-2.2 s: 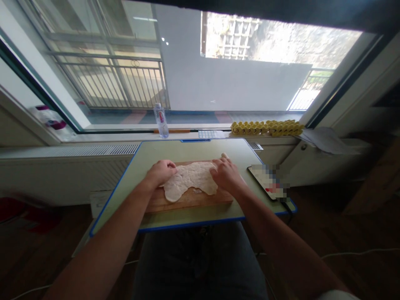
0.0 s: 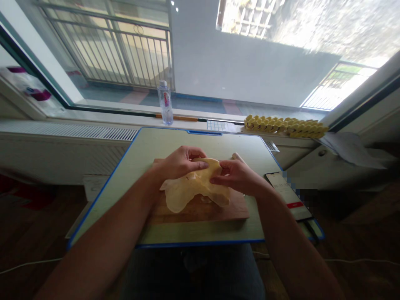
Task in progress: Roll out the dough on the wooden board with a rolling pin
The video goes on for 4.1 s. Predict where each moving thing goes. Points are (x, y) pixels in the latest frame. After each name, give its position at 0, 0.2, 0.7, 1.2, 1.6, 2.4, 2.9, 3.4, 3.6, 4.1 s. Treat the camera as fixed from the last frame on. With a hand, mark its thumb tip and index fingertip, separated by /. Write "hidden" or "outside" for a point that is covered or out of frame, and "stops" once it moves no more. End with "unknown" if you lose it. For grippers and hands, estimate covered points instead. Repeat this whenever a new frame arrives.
sheet of dough: (197, 184) (194, 182) (188, 182) (175, 176) (173, 174) (183, 178) (186, 187) (202, 210) (197, 238) (198, 213)
left hand: (211, 165)/(208, 166) (212, 162)/(208, 162) (208, 156)/(204, 154) (198, 142)/(195, 143) (190, 137)/(189, 137) (176, 182)/(178, 177) (174, 182)/(168, 178) (175, 202)/(169, 195) (182, 215)/(174, 211) (186, 195)/(177, 194)
right hand: (210, 182)/(215, 180) (212, 189)/(221, 190) (201, 180)/(206, 177) (181, 167)/(188, 162) (187, 160)/(193, 157) (182, 157)/(192, 163) (202, 159)/(204, 159) (251, 184)/(242, 179) (238, 217)/(231, 211) (234, 196)/(238, 198)

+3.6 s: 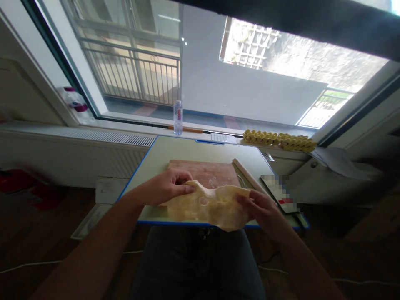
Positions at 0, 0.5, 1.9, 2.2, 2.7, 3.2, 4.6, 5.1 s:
sheet of dough: (209, 206) (208, 194) (202, 178) (200, 179) (202, 177) (204, 177) (210, 183) (210, 183)
wooden rolling pin: (248, 176) (248, 176) (248, 176) (248, 176) (248, 176) (248, 176) (245, 196) (238, 205)
left hand: (199, 189)/(191, 191) (200, 180)/(191, 182) (183, 180)/(178, 170) (186, 175)/(185, 169) (196, 184)/(196, 176) (197, 189)/(196, 174) (236, 181)/(235, 168) (228, 180)/(230, 172)
right hand: (237, 195)/(233, 196) (235, 185)/(238, 189) (205, 185)/(206, 183) (204, 181)/(204, 183) (206, 186)/(203, 182) (201, 199)/(201, 182) (254, 212)/(250, 201) (251, 232)/(246, 212)

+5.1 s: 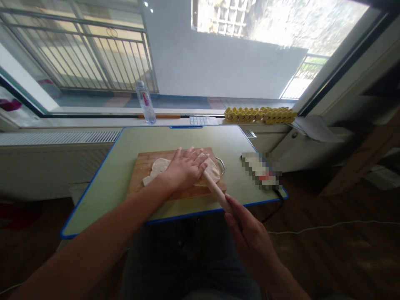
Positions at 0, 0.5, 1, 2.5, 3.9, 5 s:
wooden rolling pin: (216, 190) (217, 189) (203, 197) (200, 177) (188, 169) (181, 174)
left hand: (204, 166)/(207, 156) (201, 168)/(205, 162) (180, 188)/(186, 176) (186, 151)/(187, 150) (172, 145)/(172, 140) (160, 163)/(162, 153)
right hand: (229, 215)/(224, 196) (232, 208)/(229, 197) (225, 221)/(220, 205) (220, 190)/(219, 182) (205, 176)/(202, 169) (202, 171)/(202, 167)

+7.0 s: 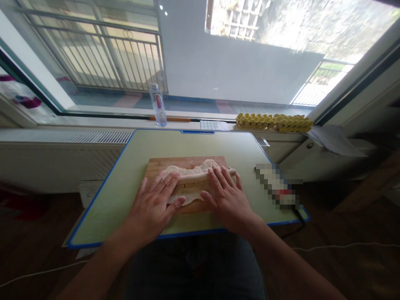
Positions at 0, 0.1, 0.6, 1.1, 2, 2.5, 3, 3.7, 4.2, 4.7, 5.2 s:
wooden rolling pin: (195, 177) (194, 171) (194, 172) (185, 162) (187, 175) (172, 170) (168, 167) (165, 173) (163, 182) (162, 182) (163, 175)
left hand: (182, 198)/(180, 175) (182, 182)/(179, 166) (158, 140)/(160, 140) (163, 141)/(167, 145) (166, 143)/(170, 146) (146, 132)/(154, 138) (138, 130)/(147, 136) (127, 131)/(137, 139) (138, 135)/(143, 138) (132, 132)/(140, 134) (124, 130)/(132, 134)
right hand: (203, 191)/(208, 170) (198, 177)/(204, 160) (198, 181)/(202, 162) (192, 157)/(197, 150) (194, 184)/(196, 167) (176, 175)/(177, 169) (168, 157)/(171, 149) (159, 162)/(165, 156) (159, 179)/(162, 170) (160, 174)/(162, 161) (157, 165)/(160, 153)

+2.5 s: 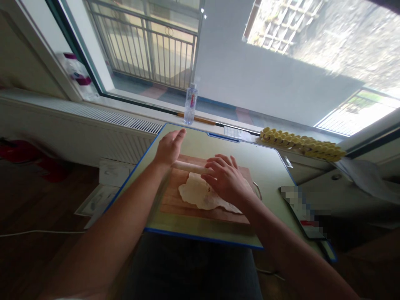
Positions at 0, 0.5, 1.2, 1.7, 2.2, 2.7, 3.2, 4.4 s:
wooden rolling pin: (200, 170) (194, 166) (191, 171) (190, 180) (188, 180) (188, 172) (186, 171) (182, 186)
left hand: (185, 129)/(187, 135) (179, 125)/(182, 132) (168, 124)/(173, 133) (175, 130)/(176, 133) (172, 126)/(175, 128) (165, 122)/(169, 128) stops
right hand: (204, 176)/(205, 171) (197, 156)/(198, 149) (189, 159)/(192, 154) (189, 177)/(189, 167) (189, 171)/(190, 159) (186, 161)/(188, 150) (183, 157)/(184, 142) (178, 180)/(185, 164)

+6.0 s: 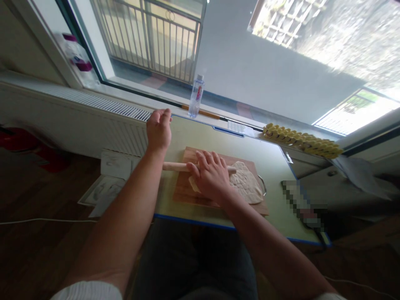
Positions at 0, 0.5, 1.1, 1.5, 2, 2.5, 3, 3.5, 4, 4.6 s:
sheet of dough: (242, 182) (242, 182) (242, 182) (242, 182) (242, 182) (242, 182) (233, 183) stops
wooden rolling pin: (191, 167) (194, 169) (195, 169) (196, 152) (200, 154) (262, 166) (261, 162) (259, 158) stops
left hand: (168, 108)/(171, 113) (165, 107)/(169, 113) (162, 108)/(166, 113) (163, 110)/(165, 114) (164, 112)/(166, 117) (207, 151)/(204, 150) (209, 162)/(208, 159) (209, 163)/(205, 161) (210, 162)/(207, 162) (212, 162)/(208, 161)
right hand: (190, 165)/(196, 152) (187, 169)/(197, 154) (188, 174)/(200, 155) (192, 138)/(201, 136) (200, 159)/(201, 154) (261, 167)/(261, 171) (245, 161)/(241, 154) (240, 165)/(234, 162) (241, 166)/(236, 166) (236, 169)/(234, 165)

